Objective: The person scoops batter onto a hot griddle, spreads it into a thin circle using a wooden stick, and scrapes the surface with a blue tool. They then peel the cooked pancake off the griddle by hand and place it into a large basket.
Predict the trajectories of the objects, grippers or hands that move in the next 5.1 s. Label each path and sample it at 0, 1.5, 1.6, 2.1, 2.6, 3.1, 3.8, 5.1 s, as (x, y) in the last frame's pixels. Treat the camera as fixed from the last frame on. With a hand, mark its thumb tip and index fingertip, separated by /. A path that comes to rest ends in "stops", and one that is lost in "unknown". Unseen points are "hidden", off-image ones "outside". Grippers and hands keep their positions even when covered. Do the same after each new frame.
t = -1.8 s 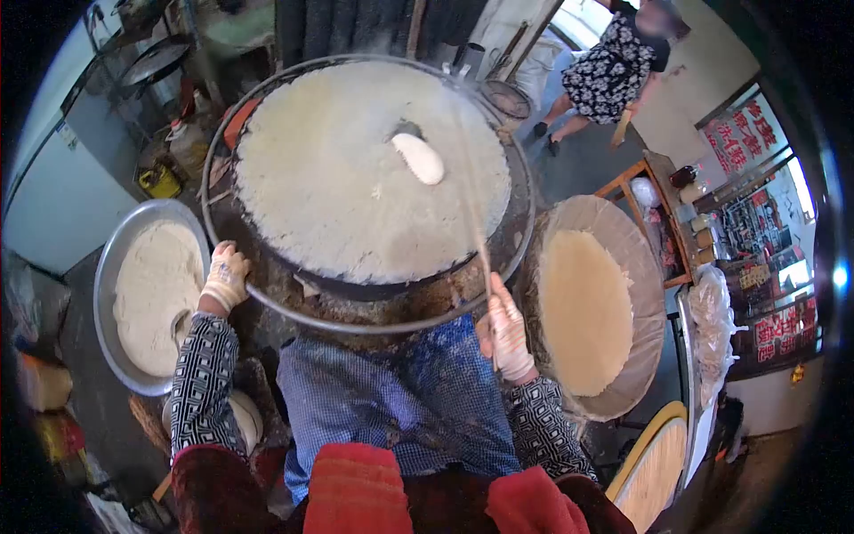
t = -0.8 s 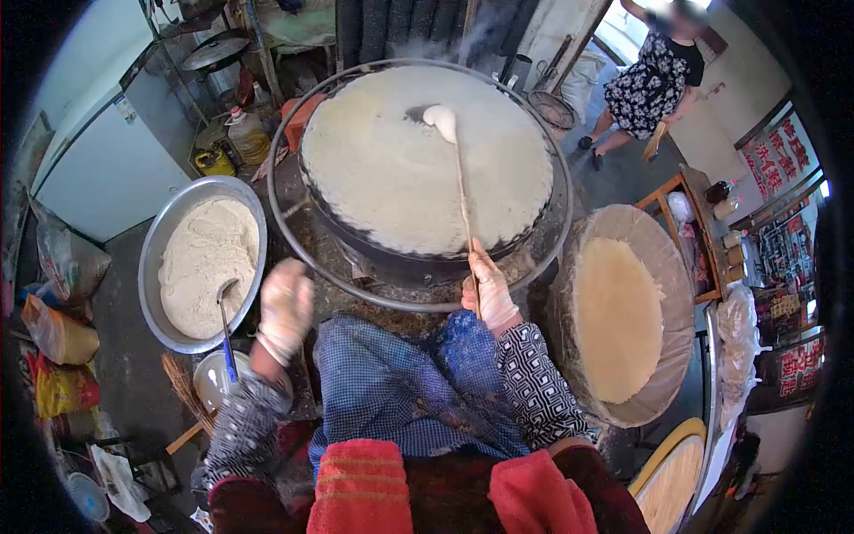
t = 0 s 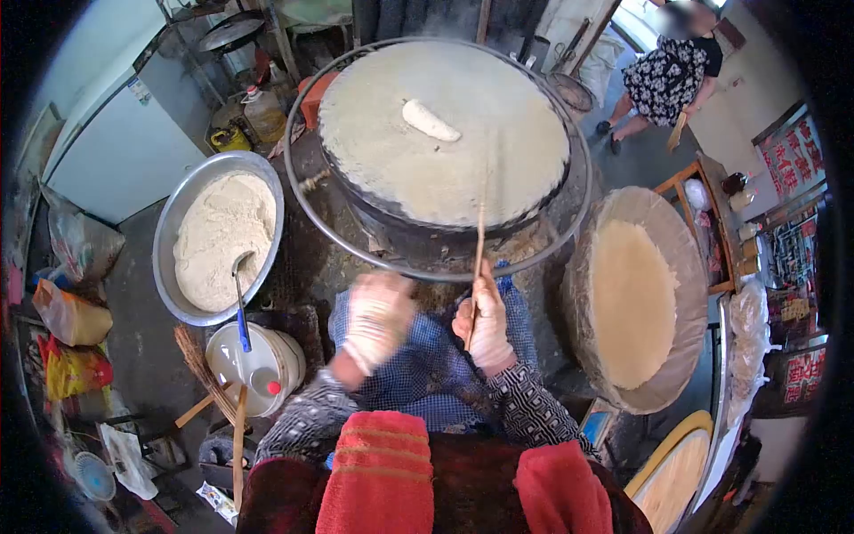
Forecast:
pale flat wooden spreading stick: (480, 240) (491, 233) (479, 225) (533, 200) (456, 232) (500, 168) (450, 157) (351, 208)
metal ladle with blue handle: (240, 296) (447, 144) (452, 143) (334, 166) (244, 285) stops
lump of white dough: (430, 120) (496, 129) (484, 124) (336, 123) (241, 262) hidden hidden hidden
left hand: (404, 305)/(400, 283) (444, 212)/(428, 184) (461, 211)/(440, 182) (294, 217)/(303, 229) (251, 309)/(242, 299) (351, 257)/(338, 246) (401, 319)/(399, 300) (413, 255)/(419, 252)
right hand: (479, 281)/(474, 262) (488, 289)/(483, 273) (476, 279)/(468, 265) (541, 260)/(534, 248) (528, 305)/(522, 287) (511, 235)/(512, 219) (477, 217)/(475, 206) (409, 271)/(404, 252)

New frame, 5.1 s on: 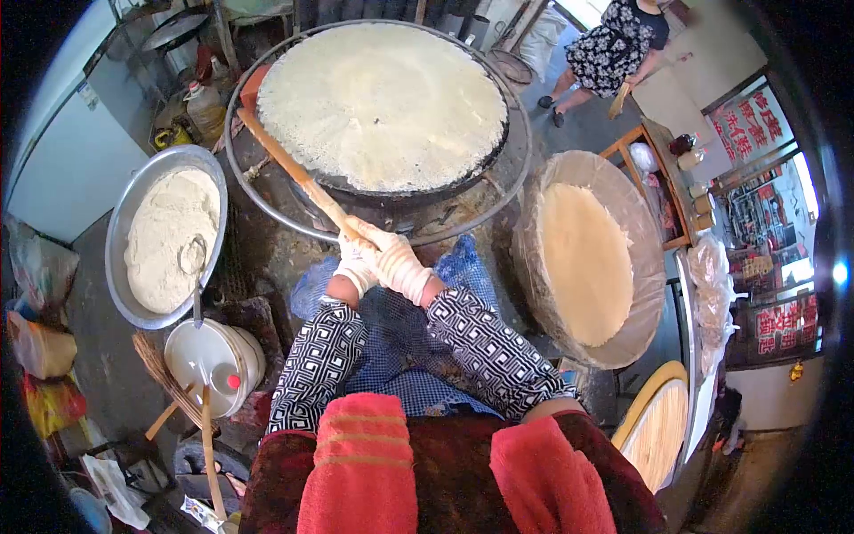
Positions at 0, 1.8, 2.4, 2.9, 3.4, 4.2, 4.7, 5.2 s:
pale flat wooden spreading stick: (304, 180) (507, 159) (246, 380) (246, 381) hidden hidden hidden hidden
brown long wooden spreading stick: (209, 454) (209, 454) (209, 454) (189, 458) (310, 258) (422, 195) (371, 210) (511, 230)
round rotating griddle with metal ring: (380, 120) (381, 124) (381, 124) (381, 124) (381, 124) (381, 124) (386, 128) (413, 121)
left hand: (367, 225)/(373, 222) (415, 370)/(401, 358) (335, 431)/(333, 412) (197, 407)/(183, 402) (267, 291)/(260, 274) (399, 187)/(390, 150) (293, 236)/(285, 210) (499, 230)/(501, 180)
right hand: (366, 238)/(359, 220) (490, 209)/(492, 192) (306, 387)/(303, 371) (277, 379)/(267, 365) (416, 348)/(417, 326) (462, 254)/(446, 245) (423, 294)/(418, 273) (516, 324)/(512, 309)

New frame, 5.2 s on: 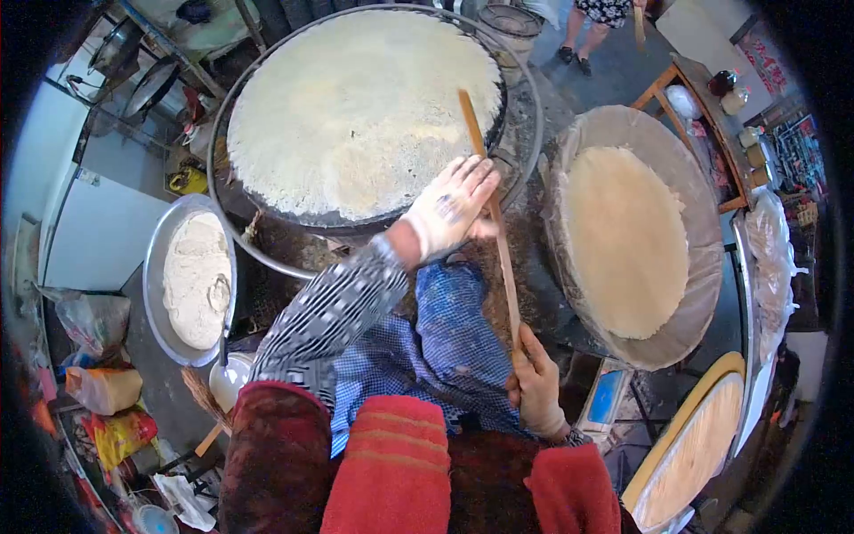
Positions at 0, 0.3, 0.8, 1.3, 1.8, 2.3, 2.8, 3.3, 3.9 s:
brown long wooden spreading stick: (500, 240) (447, 219) (344, 197) (422, 209) (419, 235) (387, 167) (309, 252) (391, 245) (344, 216)
left hand: (490, 238)/(486, 174) (438, 209)/(430, 159) (270, 263)/(252, 233) (362, 284)/(344, 273) (425, 253)/(410, 192) (395, 158)/(383, 125) (313, 249)/(283, 203) (390, 237)/(376, 192) (304, 273)/(294, 265)
right hand: (515, 352)/(517, 329) (497, 310)/(481, 293) (392, 301)/(387, 274) (435, 317)/(439, 281) (481, 351)/(481, 321) (431, 237)/(424, 223) (388, 328)/(385, 297) (438, 343)/(433, 317) (412, 317)/(413, 290)

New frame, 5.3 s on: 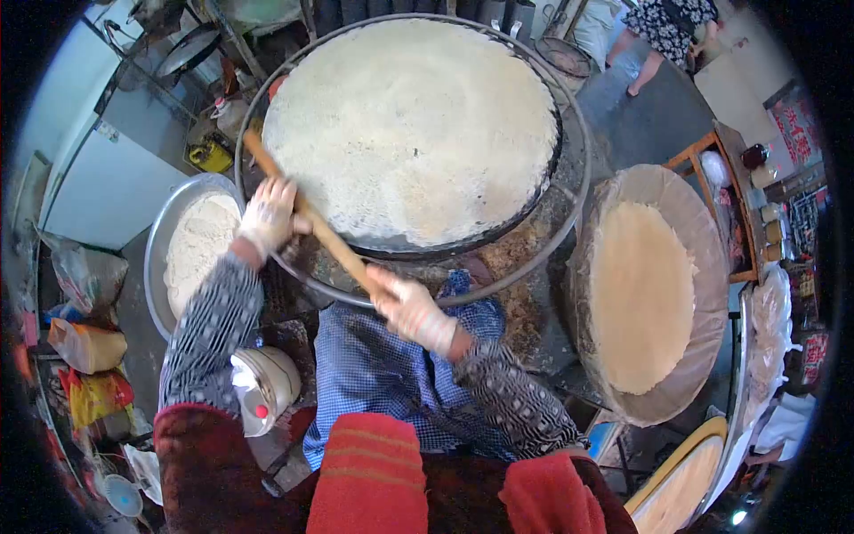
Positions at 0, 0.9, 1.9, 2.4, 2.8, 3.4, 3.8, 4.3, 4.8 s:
brown long wooden spreading stick: (320, 227) (345, 234) (321, 250) (488, 285) (361, 248) (412, 303) (382, 262) (494, 290) (482, 242)
round rotating griddle with metal ring: (411, 144) (411, 144) (438, 169) (412, 157) (412, 157) (412, 157) (408, 155) (414, 159) (414, 159)
left hand: (310, 222)/(297, 181) (335, 219)/(333, 186) (418, 356)/(410, 323) (486, 268)/(493, 220) (347, 222)/(339, 188) (407, 297)/(412, 256) (322, 305)/(312, 282) (481, 353)/(478, 305) (478, 229)/(471, 183)
right hand: (379, 301)/(374, 272) (404, 325)/(397, 298) (433, 393)/(433, 368) (503, 393)/(497, 366) (409, 334)/(402, 310) (465, 424)/(462, 398) (429, 391)/(429, 363) (513, 438)/(521, 413) (529, 346)/(509, 327)

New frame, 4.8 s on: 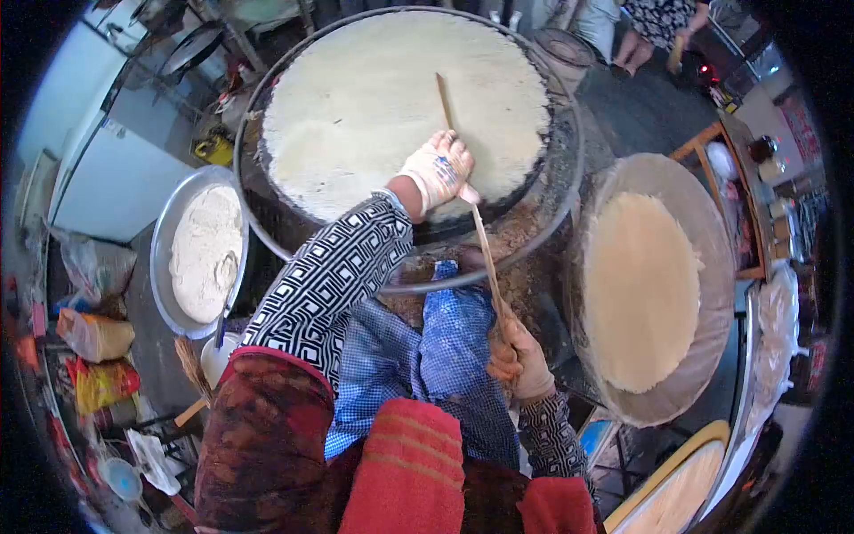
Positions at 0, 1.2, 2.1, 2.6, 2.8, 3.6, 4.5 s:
brown long wooden spreading stick: (478, 220) (512, 151) (205, 443) stops
blue scraper with metal blade: (594, 438) (594, 438) (594, 438) (594, 438) (591, 434) (425, 323) (373, 256)
round rotating griddle with metal ring: (406, 132) (381, 144) (401, 130) (401, 130) (401, 130) (401, 130) (391, 149)
left hand: (468, 203)/(462, 157) (376, 301)/(362, 293) (363, 369)/(360, 352) (393, 358)/(382, 341) (401, 364)/(391, 346) (365, 368)/(359, 347) (246, 213)/(251, 188)
right hand: (514, 322)/(496, 302) (513, 243)/(516, 226) (308, 454)/(306, 403) (576, 441)/(609, 445) (566, 441)/(601, 445) (465, 323)/(449, 311) (393, 255)/(385, 245)

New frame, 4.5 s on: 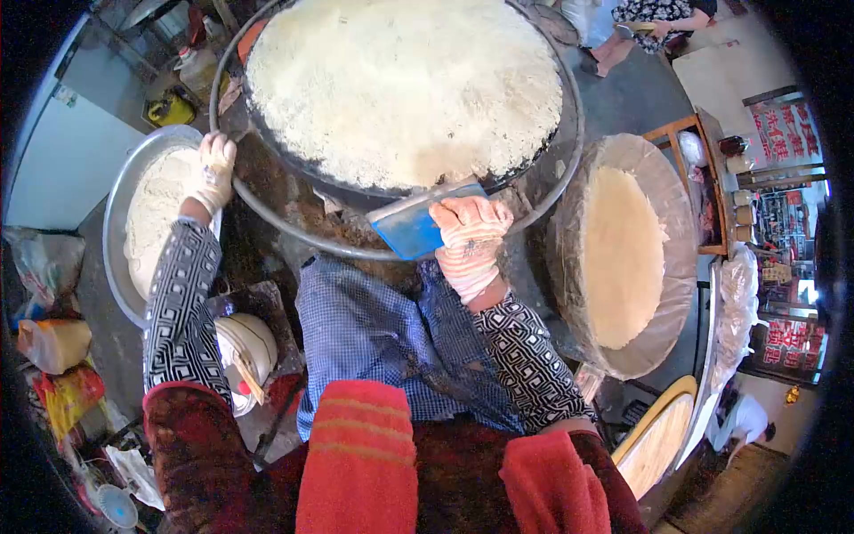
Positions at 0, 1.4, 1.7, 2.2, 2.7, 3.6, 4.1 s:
blue scraper with metal blade: (420, 223) (436, 225) (442, 220) (438, 216) (414, 217) (421, 201) (409, 199)
large thin pale pancake: (404, 88) (404, 88) (404, 88) (404, 88) (404, 88) (404, 88) (398, 66)
left hand: (224, 176)/(231, 144) (220, 233)/(216, 218) (250, 230)/(245, 196) (516, 399)/(518, 382) (385, 355)/(366, 336) (280, 251)/(271, 239) (492, 386)/(488, 367)
right hand: (441, 221)/(435, 211) (465, 220)/(464, 216) (461, 211)/(464, 210) (464, 207)/(463, 206) (439, 204)/(440, 198) (441, 184)/(443, 184) (436, 186)/(432, 182)

